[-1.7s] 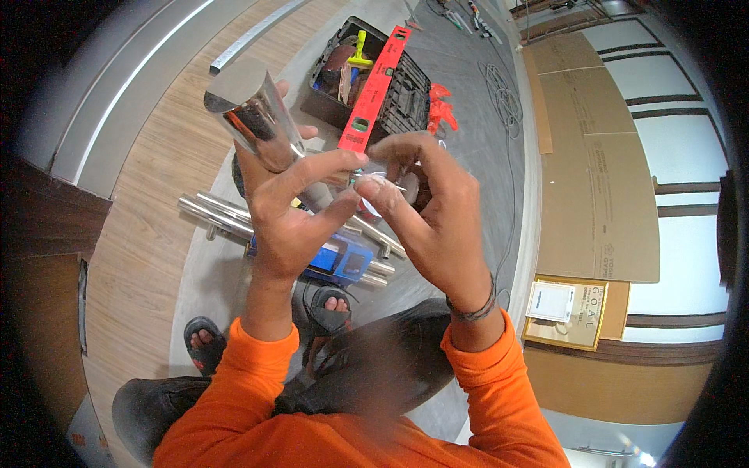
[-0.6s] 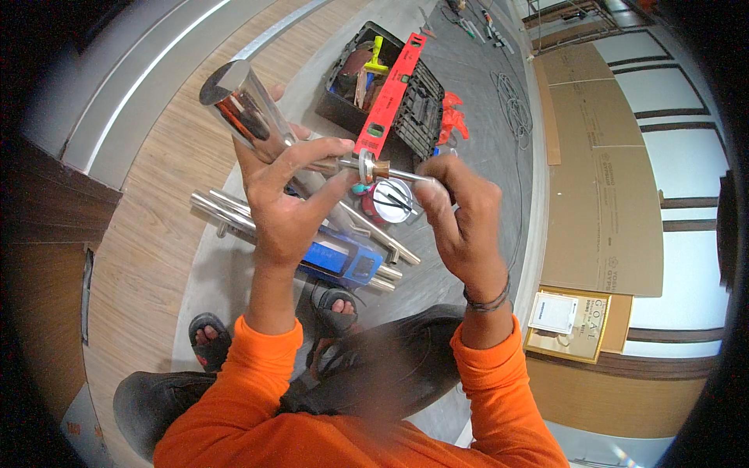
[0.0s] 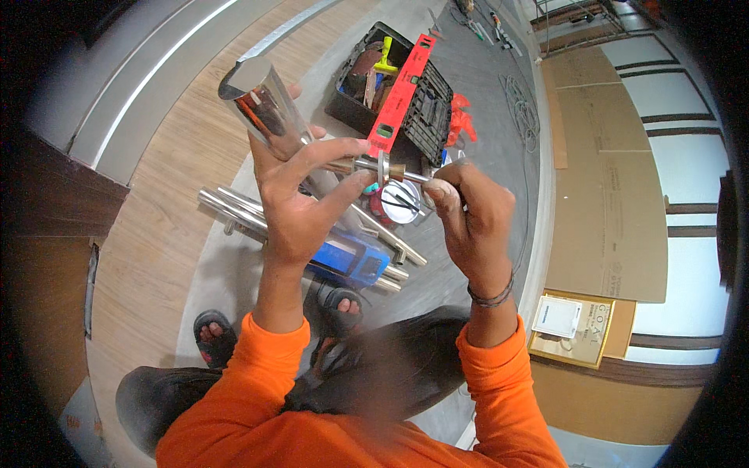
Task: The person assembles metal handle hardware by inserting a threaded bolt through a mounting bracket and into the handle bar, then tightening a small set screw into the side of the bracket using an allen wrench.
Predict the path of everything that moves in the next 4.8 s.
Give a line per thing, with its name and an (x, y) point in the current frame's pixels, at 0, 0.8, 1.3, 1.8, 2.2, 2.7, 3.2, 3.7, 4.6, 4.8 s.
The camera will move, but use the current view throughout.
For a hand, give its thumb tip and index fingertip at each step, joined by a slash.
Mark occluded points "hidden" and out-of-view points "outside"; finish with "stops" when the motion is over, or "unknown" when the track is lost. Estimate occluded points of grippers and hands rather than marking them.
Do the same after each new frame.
steel tubular handle bar: (314, 178) (313, 174) (311, 171) (304, 175) (304, 172) (306, 172) (308, 171) (318, 163) (327, 182) (313, 167)
long threaded bolt: (413, 177) (407, 178) (410, 181) (405, 179) (399, 180) (401, 180) (400, 175) (392, 178) (382, 178) (378, 178)
brass bushing: (397, 171) (388, 172) (385, 171) (386, 172) (379, 173) (379, 170) (382, 169) (366, 169) (346, 167) (355, 167)
round metal washer: (383, 168) (373, 169) (371, 168) (373, 169) (366, 169) (366, 167) (368, 167) (353, 162) (335, 161) (343, 162)
left hand: (363, 179)/(358, 145) (357, 177)/(352, 143) (356, 178)/(350, 143) (353, 180)/(348, 145) (352, 176)/(340, 142) (351, 175)/(341, 139) (353, 174)/(345, 138) (342, 171)/(332, 142) (316, 163)/(306, 139) (330, 170)/(317, 145)
right hand: (418, 190)/(433, 183) (403, 198)/(427, 189) (406, 197)/(425, 187) (404, 200)/(419, 191) (397, 202)/(421, 196) (399, 194)/(421, 193) (404, 191)/(421, 186) (397, 186)/(422, 186) (377, 188)/(396, 177) (386, 188)/(406, 188)

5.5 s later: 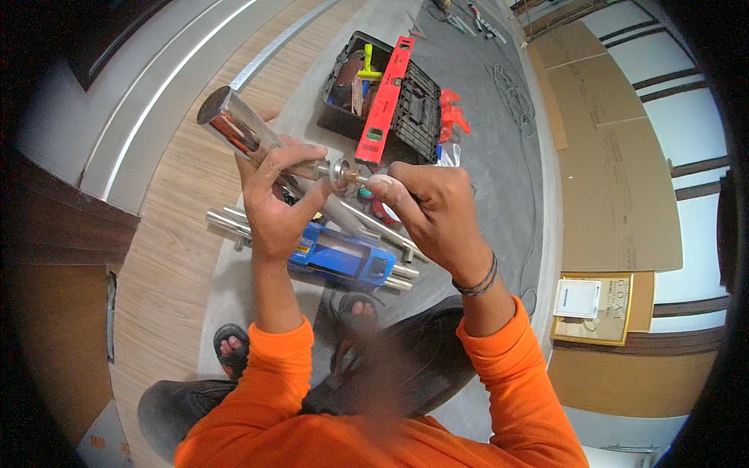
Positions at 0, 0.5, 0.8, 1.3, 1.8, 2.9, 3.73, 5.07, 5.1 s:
steel tubular handle bar: (300, 183) (289, 177) (288, 173) (279, 178) (295, 176) (283, 175) (285, 175) (298, 183) (299, 183)
long threaded bolt: (364, 180) (340, 200) (338, 200) (334, 177) (345, 161) (354, 162) (357, 161) (343, 165) (345, 165)
brass bushing: (350, 177) (325, 191) (323, 189) (314, 171) (321, 157) (330, 157) (337, 159) (323, 165) (324, 164)
round metal washer: (339, 177) (314, 185) (313, 183) (304, 167) (311, 155) (318, 156) (325, 156) (311, 162) (312, 162)
left hand: (336, 182)/(321, 153) (314, 189)/(299, 137) (312, 189)/(294, 130) (303, 176)/(287, 141) (305, 171)/(299, 137) (314, 169)/(306, 138) (314, 171)/(306, 138) (310, 171)/(300, 145) (310, 172)/(301, 145)
right hand: (366, 200)/(397, 197) (337, 220)/(376, 229) (336, 218)/(375, 226) (348, 192)/(360, 193) (357, 178)/(371, 170) (364, 174)/(373, 169) (371, 176)/(375, 162) (357, 180)/(368, 167) (359, 180)/(370, 168)

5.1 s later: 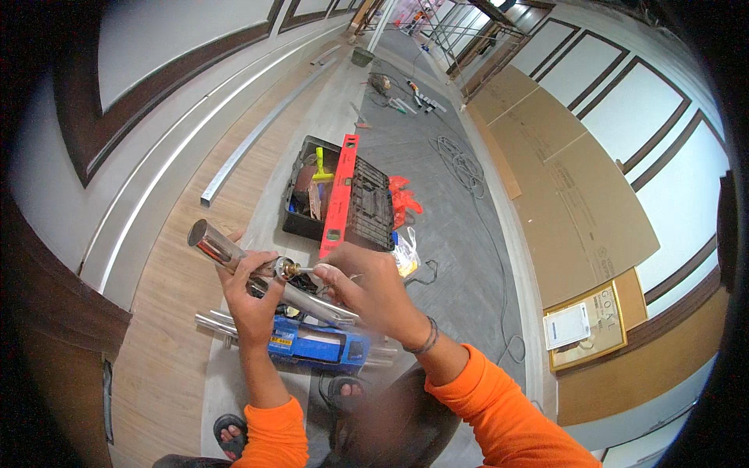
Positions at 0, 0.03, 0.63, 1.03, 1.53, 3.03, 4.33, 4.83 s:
steel tubular handle bar: (275, 287) (276, 286) (276, 286) (276, 287) (279, 286) (278, 288) (259, 272) (259, 280)
long threaded bolt: (308, 270) (309, 270) (310, 270) (308, 270) (305, 268) (302, 270) (367, 223) (408, 238)
left hand: (283, 276)/(272, 256) (284, 277)/(274, 256) (284, 277)/(272, 256) (285, 278)/(273, 257) (277, 278)/(269, 258) (275, 280)/(265, 257) (238, 231)/(212, 207) (219, 235)/(199, 230)
right hand: (320, 280)/(327, 269) (321, 280)/(328, 270) (319, 278)/(326, 269) (320, 278)/(323, 267) (319, 268)/(322, 269) (315, 274)/(317, 265) (397, 215)/(390, 205) (424, 220)/(415, 204)

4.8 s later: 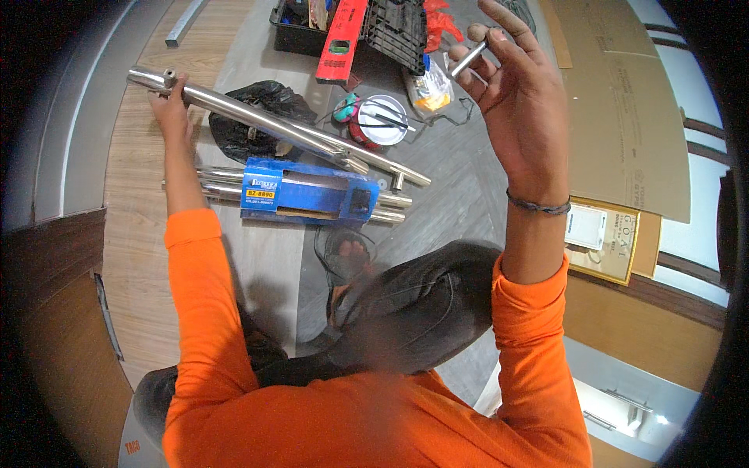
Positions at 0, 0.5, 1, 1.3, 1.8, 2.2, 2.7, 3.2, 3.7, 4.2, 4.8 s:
steel tubular handle bar: (248, 115) (268, 131) (267, 130) (263, 126) stops
long threaded bolt: (468, 58) hidden hidden hidden hidden hidden hidden hidden (304, 43) (274, 56) (245, 72)
round metal washer: hidden hidden hidden hidden hidden hidden hidden (314, 73) (264, 61) (248, 66) (230, 77)
left hand: (190, 73)/(167, 76) (207, 90)/(197, 93) (218, 108)/(203, 104) (249, 148)/(244, 151) (244, 154)/(245, 156) (237, 163)/(235, 161) (278, 149)/(282, 143) (301, 81)/(306, 62) (247, 68)/(262, 44) (249, 72)/(257, 50) (224, 83)/(225, 76)
right hand: (504, 35)/(486, 10) (407, 159)/(406, 154) (391, 185)/(394, 185) (389, 179)/(395, 178) (315, 205)/(308, 190) (294, 192)/(303, 182) (325, 174)/(329, 166) (337, 76)/(340, 59) (309, 50)/(310, 36) (259, 59)/(247, 48) (271, 67)/(266, 44)

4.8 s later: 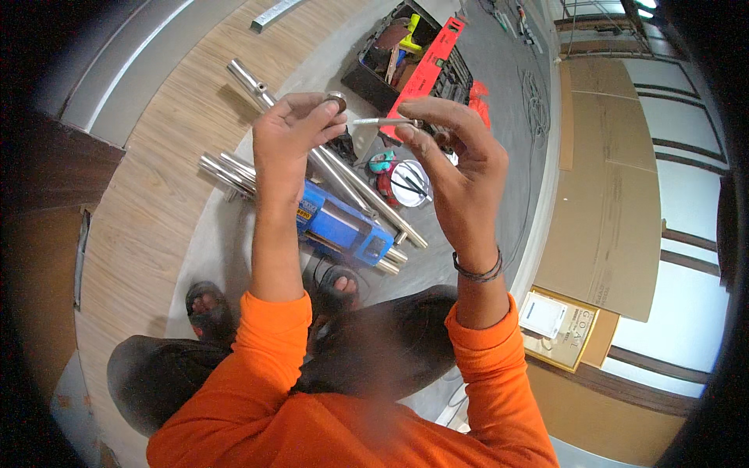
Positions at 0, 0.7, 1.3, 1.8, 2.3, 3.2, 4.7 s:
long threaded bolt: (384, 122) (376, 108) (361, 92) (362, 87) (367, 96) (414, 121) hidden
round metal washer: (335, 103) (350, 99) (382, 106) (398, 117) (384, 122) (378, 132) (293, 170)
left hand: (330, 106)/(329, 98) (345, 110)/(342, 99) (367, 119)/(366, 96) (378, 134)/(376, 111) (363, 131)/(365, 96) (376, 126)/(385, 109) (294, 163)/(296, 154)
right hand: (407, 130)/(412, 111) (403, 125)/(414, 110) (389, 132)/(395, 115) (404, 125)/(406, 108) (393, 134)/(389, 117) (422, 125)/(422, 98) (353, 227)/(352, 220)

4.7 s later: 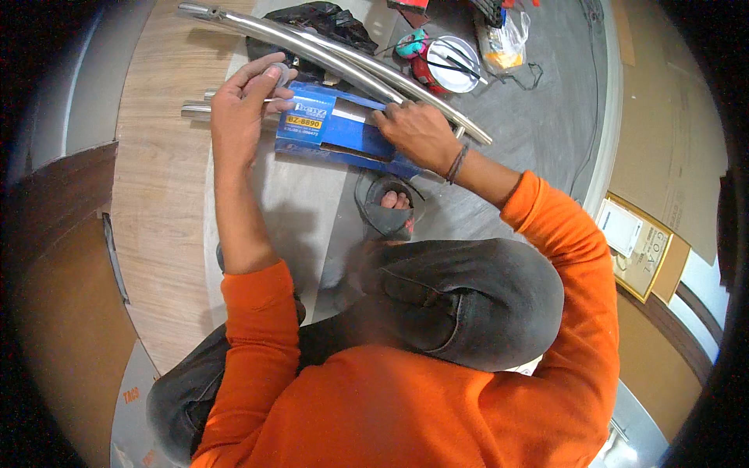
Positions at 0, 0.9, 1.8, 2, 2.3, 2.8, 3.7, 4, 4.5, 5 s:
round metal washer: (280, 76) outside outside outside outside outside hidden hidden hidden hidden
left hand: (274, 67)/(281, 58) outside outside outside outside outside outside outside outside outside
right hand: (389, 127)/(386, 119) (369, 7)/outside outside outside outside outside unknown

